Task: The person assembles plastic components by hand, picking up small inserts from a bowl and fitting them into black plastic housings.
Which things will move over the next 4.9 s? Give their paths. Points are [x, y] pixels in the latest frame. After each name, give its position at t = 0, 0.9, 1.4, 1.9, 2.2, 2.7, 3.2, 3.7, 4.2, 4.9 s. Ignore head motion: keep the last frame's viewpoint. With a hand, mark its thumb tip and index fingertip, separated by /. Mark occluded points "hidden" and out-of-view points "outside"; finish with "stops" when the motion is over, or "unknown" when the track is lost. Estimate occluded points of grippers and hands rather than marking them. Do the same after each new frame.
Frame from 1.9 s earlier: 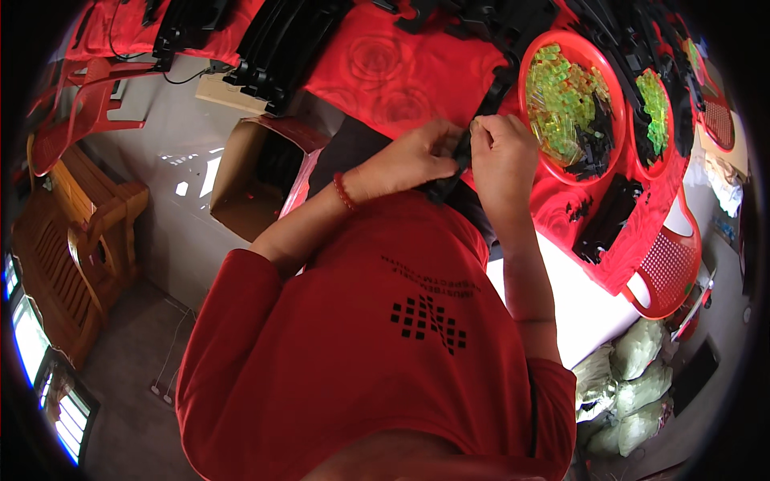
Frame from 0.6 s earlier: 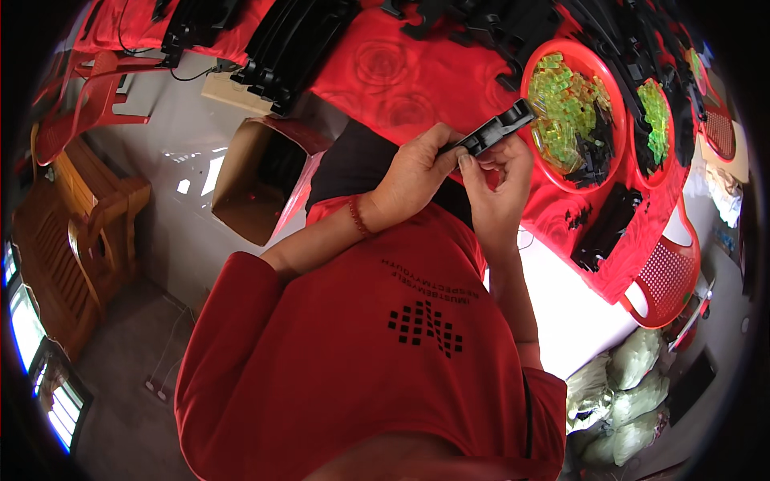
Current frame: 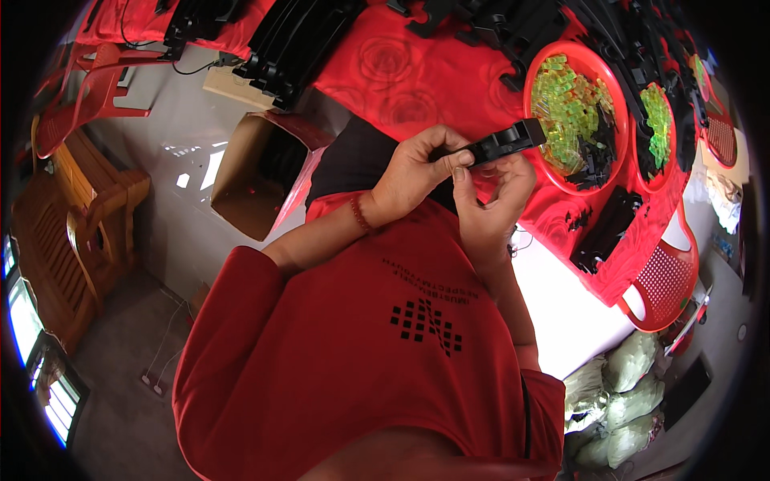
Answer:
long black plastic housing: [479, 152] [475, 162] [478, 162] [477, 164] [469, 177] [491, 158] [485, 125] [460, 115] [462, 119] [483, 145]
left hand: [469, 158]/[465, 156] [460, 163]/[468, 157] [466, 166]/[475, 149] [467, 166]/[472, 162] [461, 176]/[461, 163] [473, 159]/[476, 132] [471, 161]/[463, 153] [454, 113]/[473, 110] [461, 125]/[469, 107] [472, 150]/[461, 126]
right hand: [456, 172]/[496, 153] [448, 179]/[485, 167] [512, 157]/[527, 132] [501, 156]/[521, 139] [483, 177]/[508, 160] [530, 158]/[533, 149] [547, 163]/[550, 152] [490, 169]/[514, 156] [508, 156]/[523, 125] [509, 148]/[523, 132]

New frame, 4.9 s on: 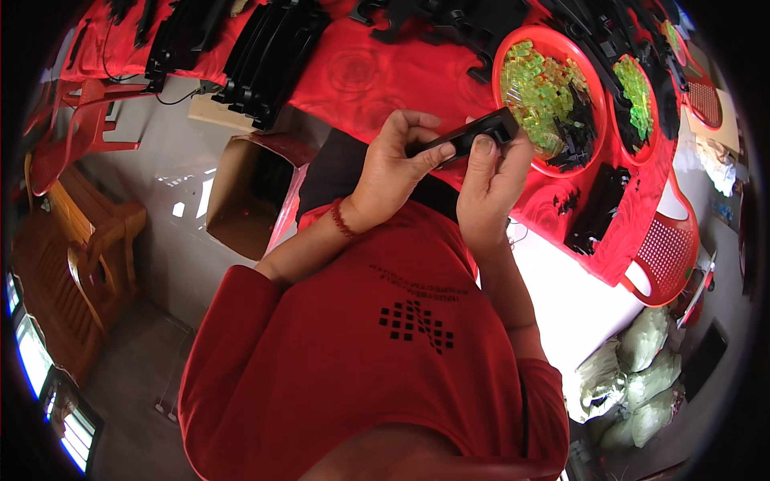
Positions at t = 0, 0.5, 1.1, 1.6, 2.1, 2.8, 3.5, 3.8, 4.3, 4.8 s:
long black plastic housing: [457, 139] [458, 146] [452, 150] [450, 148] [453, 146] [439, 144] [438, 147] [449, 149] [445, 159] [446, 158]
left hand: [447, 146]/[434, 125] [442, 156]/[442, 144] [440, 156]/[430, 136] [446, 153]/[437, 151] [435, 157]/[436, 141] [433, 152]/[421, 135] [433, 149]/[428, 137] [442, 156]/[435, 144] [443, 163]/[433, 163] [431, 146]/[445, 156]
right hand: [482, 139]/[495, 121] [495, 132]/[490, 130] [458, 154]/[485, 136] [469, 134]/[480, 127] [499, 130]/[503, 124] [459, 160]/[452, 140] [463, 154]/[456, 138] [477, 129]/[496, 111] [460, 148]/[494, 126] [483, 128]/[493, 114]

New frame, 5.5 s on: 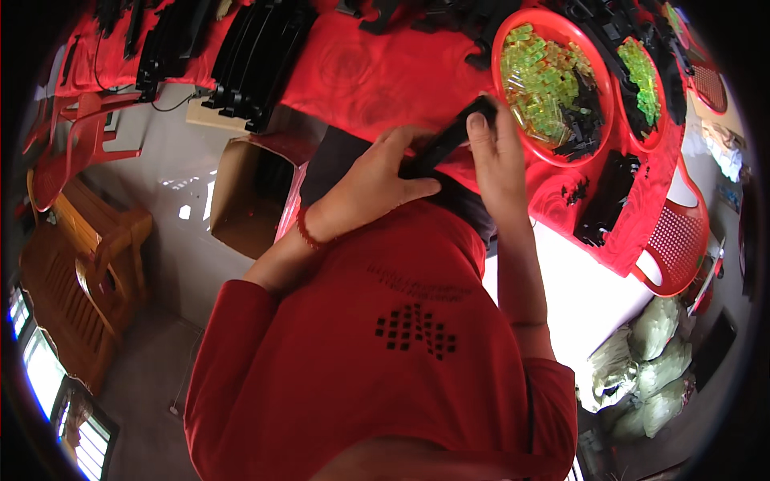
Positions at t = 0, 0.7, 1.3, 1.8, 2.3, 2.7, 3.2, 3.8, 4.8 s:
long black plastic housing: [445, 142] [433, 122] [437, 119] [439, 121] [438, 122] [440, 119] [414, 111] [437, 133] [425, 129]
small translucent yellow-green insert: hidden hidden [541, 92] [464, 127] [461, 127] [462, 124] [497, 115] [511, 131] [459, 123]
left hand: [437, 186]/[434, 137] [428, 135]/[442, 107] [416, 132]/[433, 109] [418, 135]/[438, 122] [424, 139]/[434, 125] [423, 133]/[439, 122] [403, 126]/[409, 96] [429, 139]/[440, 121] [421, 146]/[421, 116]
right hand: [475, 114]/[479, 100] [535, 68]/[542, 64] [546, 90]/[546, 78] [470, 135]/[472, 126] [468, 134]/[468, 126] [473, 132]/[468, 125] [503, 122]/[507, 116] [524, 133]/[521, 127] [467, 128]/[470, 125]

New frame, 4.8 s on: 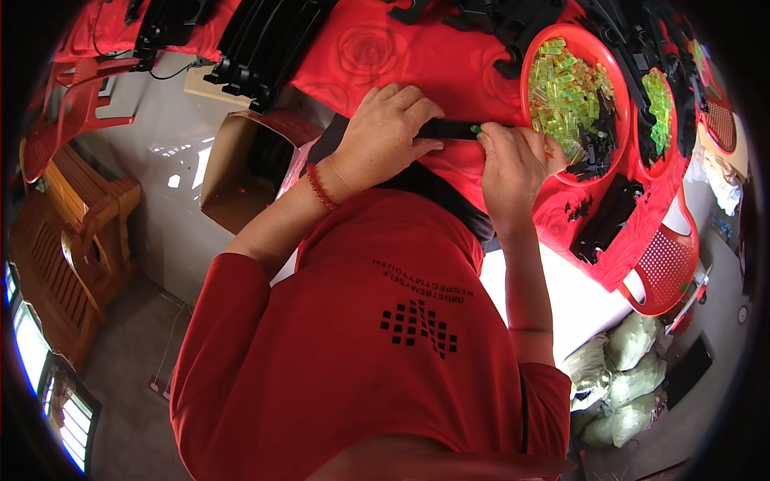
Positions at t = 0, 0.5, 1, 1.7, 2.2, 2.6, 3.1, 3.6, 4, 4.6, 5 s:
long black plastic housing: [440, 129] [440, 131] [440, 129] [463, 134] [463, 165] [457, 133] [459, 136] [464, 134] [463, 135] [464, 135] [423, 108]
small translucent yellow-green insert: [476, 129] [474, 129] [494, 128] [551, 105] [540, 103] hidden hidden hidden hidden hidden hidden
left hand: [434, 145]/[438, 116] [435, 145]/[435, 118] [429, 143]/[439, 114] [435, 164]/[444, 121] [447, 138]/[471, 168] [442, 132]/[464, 139] [447, 140]/[456, 141] [446, 138]/[459, 138] [446, 139]/[458, 139] [446, 139]/[459, 137] [398, 101]/[415, 111]
right hand: [484, 134]/[488, 132] [482, 134]/[484, 129] [503, 135]/[507, 127] [557, 117]/[557, 102] [546, 111]/[538, 98] [469, 154]/[484, 123] [452, 163]/[472, 123] [453, 163]/[476, 126] [455, 156]/[474, 128] [449, 161]/[474, 130] [448, 159]/[473, 101]

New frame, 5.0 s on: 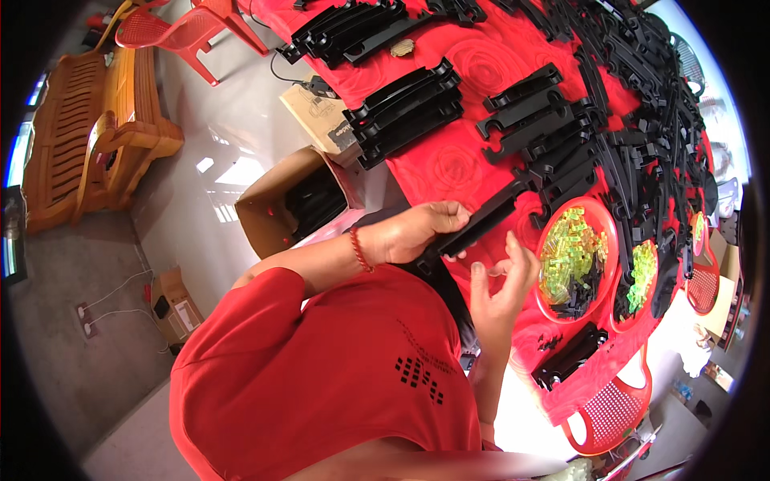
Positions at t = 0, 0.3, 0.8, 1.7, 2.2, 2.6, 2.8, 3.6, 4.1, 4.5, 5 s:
long black plastic housing: [475, 226] [431, 125] [411, 111] [416, 101] [415, 112] stops
long black plastic housing: [523, 87] [523, 87] [523, 87] [523, 87] [535, 89] [535, 83] [535, 81] [524, 259] [518, 257] [517, 275] [527, 240]
small translucent yellow-green insert: hidden hidden hidden hidden hidden hidden hidden hidden [557, 262] [561, 274] [547, 279]
left hand: [466, 213]/[472, 226] [441, 154]/[429, 129] [416, 152]/[410, 117] [420, 134]/[421, 105] [523, 92]/[505, 86] [518, 82]/[505, 73] [522, 80]/[509, 70] [504, 267]/[510, 254] [500, 272]/[512, 251] [510, 260]/[520, 261] [513, 218]/[532, 223]
right hand: [478, 267]/[513, 234] [501, 266]/[507, 251] [500, 264]/[499, 251] [498, 263]/[499, 251] [489, 267]/[494, 254] [484, 265]/[492, 251] [485, 266]/[493, 252] [561, 253]/[572, 260] [563, 260]/[563, 258] [575, 273]/[577, 275] [561, 285]/[563, 288]

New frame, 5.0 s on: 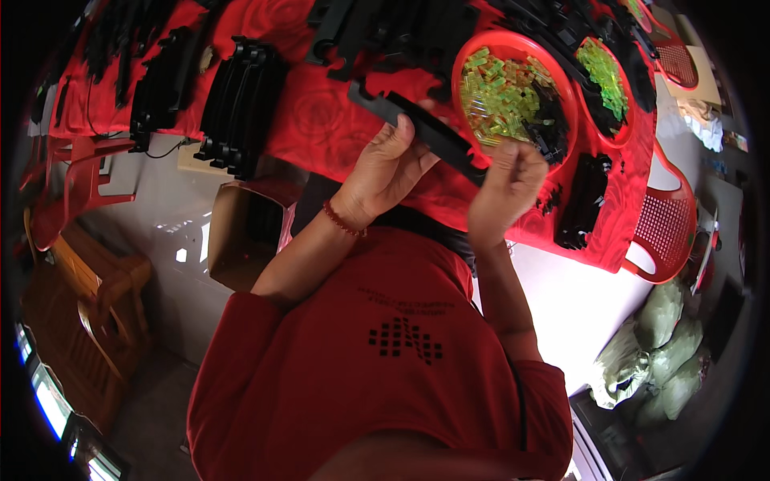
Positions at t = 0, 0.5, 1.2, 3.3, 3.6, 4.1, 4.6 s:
long black plastic housing: [423, 130] [427, 158] [428, 160] [428, 154] [423, 150] [424, 157] [426, 156]
small translucent yellow-green insert: [488, 149] [446, 142] [430, 149] hidden hidden hidden hidden
left hand: [401, 116]/[432, 104] [415, 138]/[440, 141] [420, 145]/[437, 142] [414, 140]/[437, 130] [407, 136]/[435, 125] [410, 142]/[434, 130] [410, 145]/[430, 130]
right hand: [508, 146]/[514, 146] [460, 137]/[465, 128] [433, 152]/[436, 147] [427, 151]/[432, 144] [426, 148]/[423, 151] [417, 161]/[425, 151] [414, 160]/[423, 154]

